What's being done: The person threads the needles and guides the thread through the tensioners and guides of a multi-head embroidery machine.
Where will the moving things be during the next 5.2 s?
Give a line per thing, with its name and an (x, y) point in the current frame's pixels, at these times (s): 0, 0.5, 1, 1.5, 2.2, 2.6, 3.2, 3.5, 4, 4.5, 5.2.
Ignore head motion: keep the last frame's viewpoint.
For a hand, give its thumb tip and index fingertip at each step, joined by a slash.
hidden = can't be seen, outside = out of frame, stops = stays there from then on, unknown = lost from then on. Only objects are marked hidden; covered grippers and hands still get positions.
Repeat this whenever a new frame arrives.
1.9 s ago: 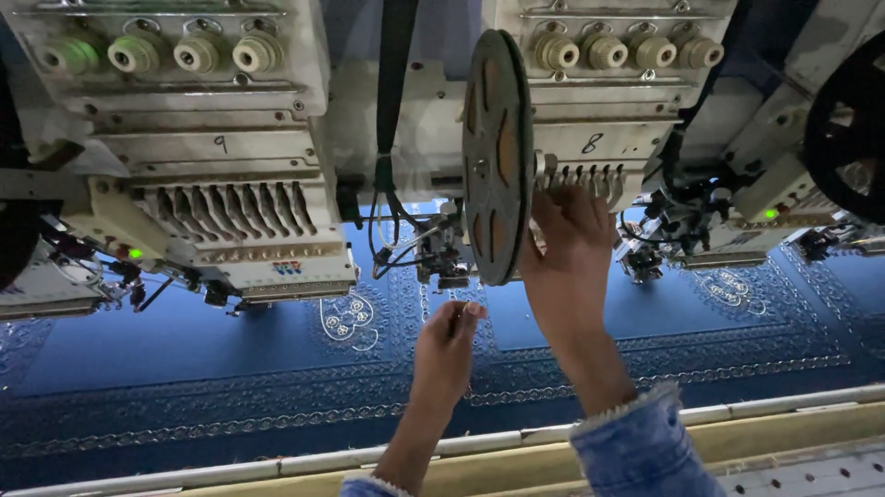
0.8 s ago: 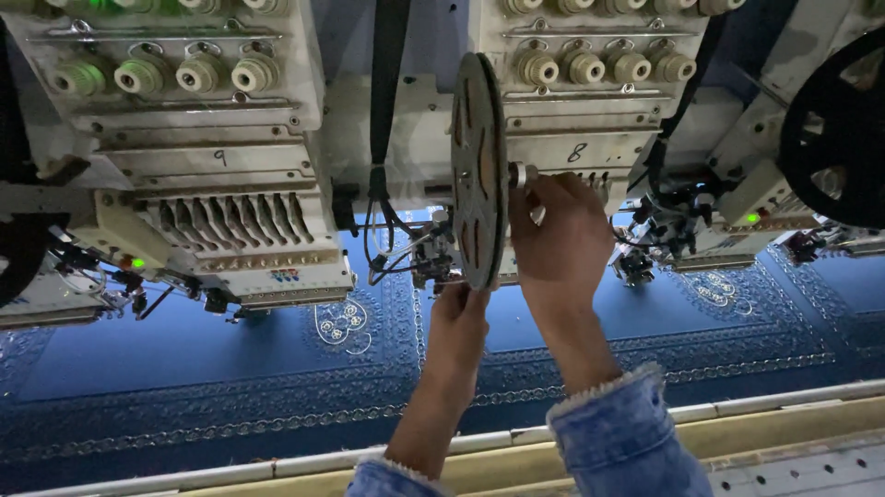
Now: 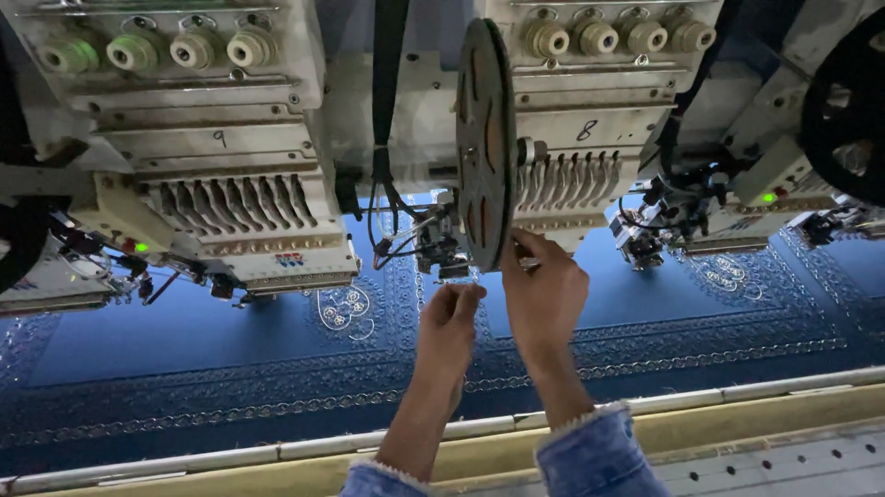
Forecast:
thin embroidery thread: (487, 284) (484, 283) (474, 298) (493, 322) (485, 311) (482, 334) (489, 321) (489, 322) (482, 306) (497, 330) (500, 314)
left hand: (472, 288)/(486, 295) (475, 286)/(485, 296) (473, 326)/(474, 338) (501, 264)/(507, 288) (456, 295)/(475, 312) (478, 306)/(486, 325) (473, 305)/(484, 310) (476, 295)/(493, 293) (456, 346)/(461, 354) (488, 312)/(492, 321) (489, 266)/(509, 276)
right hand: (507, 237)/(506, 233) (497, 216)/(498, 233) (496, 260)/(475, 263) (503, 361)/(488, 353) (506, 320)/(498, 312) (492, 361)/(485, 347) (498, 330)/(490, 322) (495, 369)/(484, 358) (517, 300)/(507, 288) (509, 344)/(501, 332) (506, 356)/(498, 346)

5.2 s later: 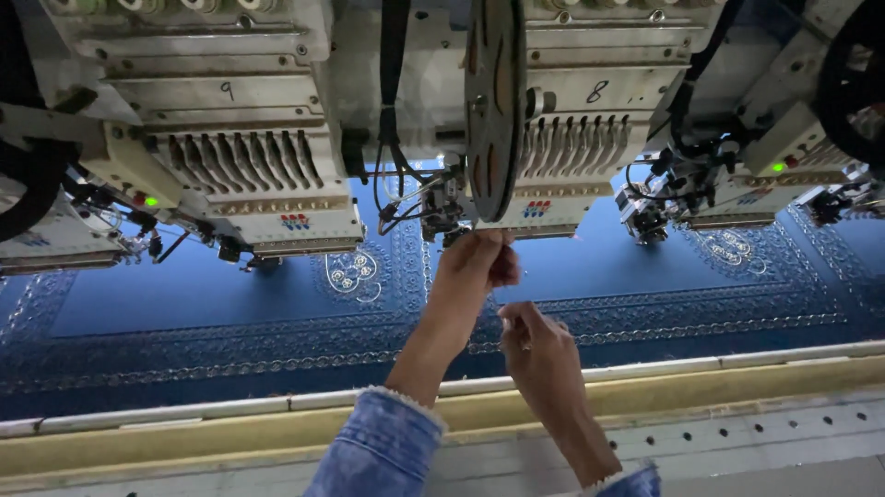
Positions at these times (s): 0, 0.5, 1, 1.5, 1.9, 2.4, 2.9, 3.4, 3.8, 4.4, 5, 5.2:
thin embroidery thread: (505, 283) (487, 243) (494, 286) (486, 281) (505, 297) (503, 300) (500, 300) (512, 344) (487, 337) (509, 302) (497, 240) (511, 240)
left hand: (495, 235)/(515, 245) (467, 307)/(470, 310) (489, 253)/(496, 269) (450, 279)/(451, 286) (501, 323)/(503, 324) (490, 316)/(503, 324) (471, 323)/(491, 322) (516, 400)/(511, 393) (472, 344)/(468, 370) (511, 273)/(514, 272) (485, 233)/(500, 246) (493, 232)/(492, 236)
right hand: (509, 325)/(502, 315) (522, 220)/(513, 208) (497, 334)/(491, 325) (512, 284)/(500, 285) (522, 263)/(514, 261) (516, 269)/(508, 265) (515, 287)/(508, 292) (519, 313)/(516, 321) (506, 334)/(506, 337) (510, 343)/(514, 344) (509, 250)/(502, 234) (518, 218)/(511, 220)

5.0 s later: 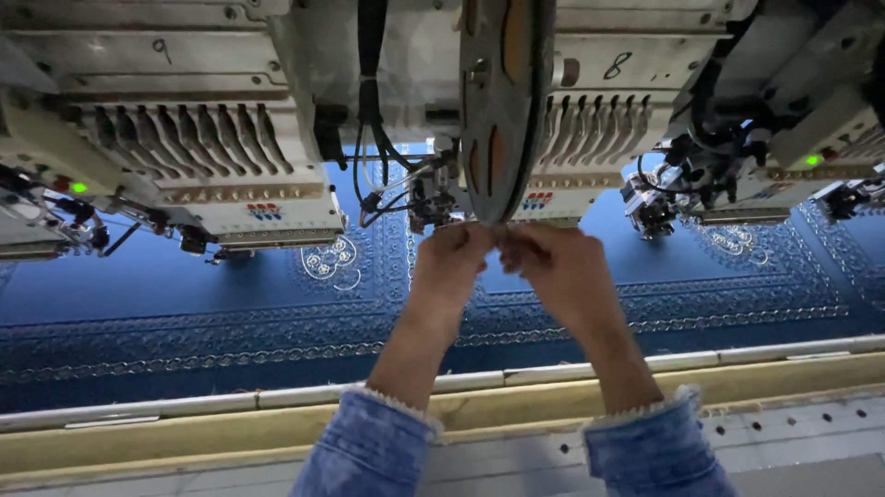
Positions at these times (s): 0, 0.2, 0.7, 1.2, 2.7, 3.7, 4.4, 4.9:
thin embroidery thread: (495, 235) (511, 235) (521, 236) hidden hidden (489, 254) stops
left hand: (482, 228)/(498, 241) (491, 226)/(489, 230) (493, 208)/(502, 194) (499, 211)/(508, 193) (490, 196)/(496, 197) (481, 251)/(487, 262) (484, 241)/(494, 273) (487, 252)/(494, 255)
right hand: (509, 247)/(501, 229) (521, 212)/(513, 213) (526, 204)/(519, 189) (532, 192)/(529, 171) (532, 197)/(528, 203) (498, 250)/(495, 244) stops

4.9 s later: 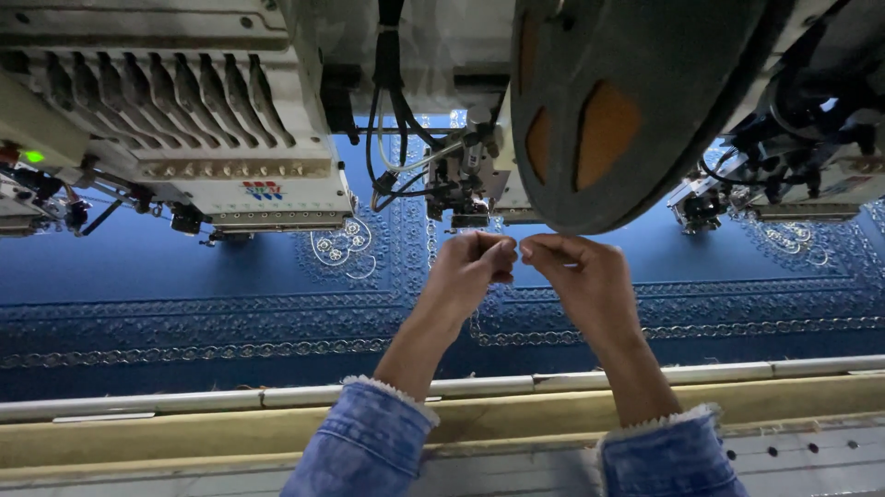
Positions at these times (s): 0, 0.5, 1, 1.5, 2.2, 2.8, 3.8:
thin embroidery thread: (519, 248) (507, 222) (512, 219) (511, 220) (504, 256) (501, 319) (497, 303)
left hand: (510, 243)/(518, 247) (487, 229)/(504, 233) (495, 224)/(514, 223) (509, 219)/(513, 225) (505, 272)/(504, 284) (507, 268)/(514, 289) (492, 339)/(502, 334)
right hand: (526, 245)/(527, 236) (538, 218)/(545, 212) (532, 210)/(535, 203) (523, 211)/(526, 214) (519, 255)/(516, 245) (513, 390)/(490, 383) (525, 268)/(518, 262)

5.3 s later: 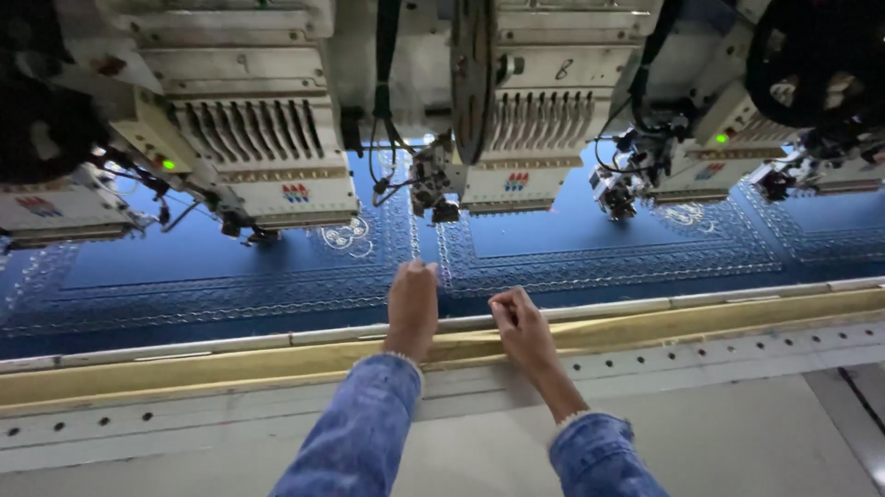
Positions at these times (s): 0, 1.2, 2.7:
thin embroidery thread: (463, 287) (492, 320) (497, 301)
left hand: (435, 278)/(435, 285) (446, 419)/(455, 404) (493, 287)/(489, 283)
right hand: (496, 306)/(491, 303) (494, 326)/(492, 330) (545, 364)/(522, 340)

